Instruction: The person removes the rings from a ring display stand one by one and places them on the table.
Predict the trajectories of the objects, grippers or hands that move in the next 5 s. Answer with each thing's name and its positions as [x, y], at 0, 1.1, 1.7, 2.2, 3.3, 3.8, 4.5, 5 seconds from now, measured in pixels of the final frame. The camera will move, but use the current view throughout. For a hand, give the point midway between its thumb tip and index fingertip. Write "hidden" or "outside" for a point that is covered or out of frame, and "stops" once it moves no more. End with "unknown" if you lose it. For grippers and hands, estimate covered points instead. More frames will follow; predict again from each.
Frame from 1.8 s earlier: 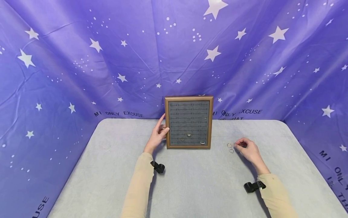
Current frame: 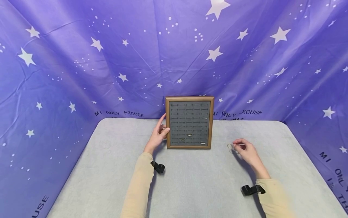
thin silver ring: [189, 136] [189, 136] [189, 136] [189, 136] [190, 139] [190, 141] [198, 145] [207, 144]
right hand: [237, 145] [215, 146] [203, 139] [195, 138] [192, 140] [194, 142] [201, 146] [209, 146]

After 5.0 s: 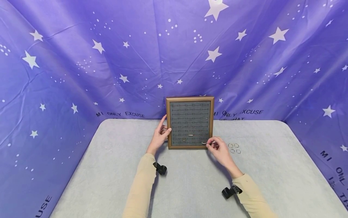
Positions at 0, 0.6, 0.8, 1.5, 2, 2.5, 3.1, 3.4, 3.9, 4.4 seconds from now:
thin silver ring: [207, 144] [217, 143] [219, 143] [230, 145] [239, 147] [244, 150] [244, 151] [244, 150] hidden hidden
right hand: [210, 146] [220, 146] [223, 146] [235, 148] [243, 149] [248, 151] [249, 153] [248, 154] [242, 150] [227, 146]

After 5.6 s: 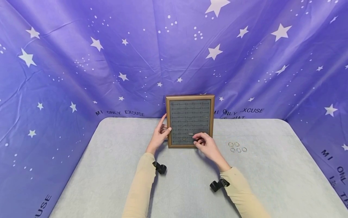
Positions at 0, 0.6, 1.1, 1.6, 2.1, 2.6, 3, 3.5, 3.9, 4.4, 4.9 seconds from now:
thin gold ring: [184, 139] [184, 139] [184, 139] [182, 140] [183, 140] [187, 141] [193, 141] [204, 140] [215, 140] [229, 141] [239, 142]
right hand: [197, 141] [188, 142] [186, 143] [185, 141] [187, 141] [190, 142] [196, 142] [208, 140] [218, 141] [234, 143] [243, 144]

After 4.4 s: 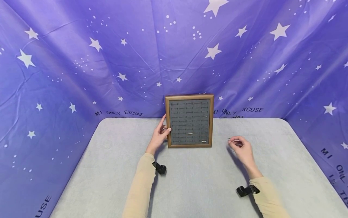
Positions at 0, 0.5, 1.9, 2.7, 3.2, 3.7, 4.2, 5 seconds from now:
thin gold ring: [229, 140] [238, 142] [242, 144] stops
right hand: [233, 142] [243, 143] [248, 143] [230, 145] [217, 145] [210, 144] [209, 144] [207, 144]

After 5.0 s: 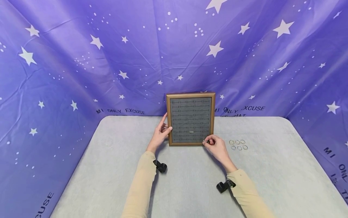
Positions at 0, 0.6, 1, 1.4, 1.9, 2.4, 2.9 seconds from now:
shiny silver band ring: [204, 141] [205, 143] [210, 143] [217, 143] [226, 143] [238, 145] [250, 145]
right hand: [208, 143] [209, 144] [214, 145] [220, 146] [230, 146] [242, 146] [254, 147]

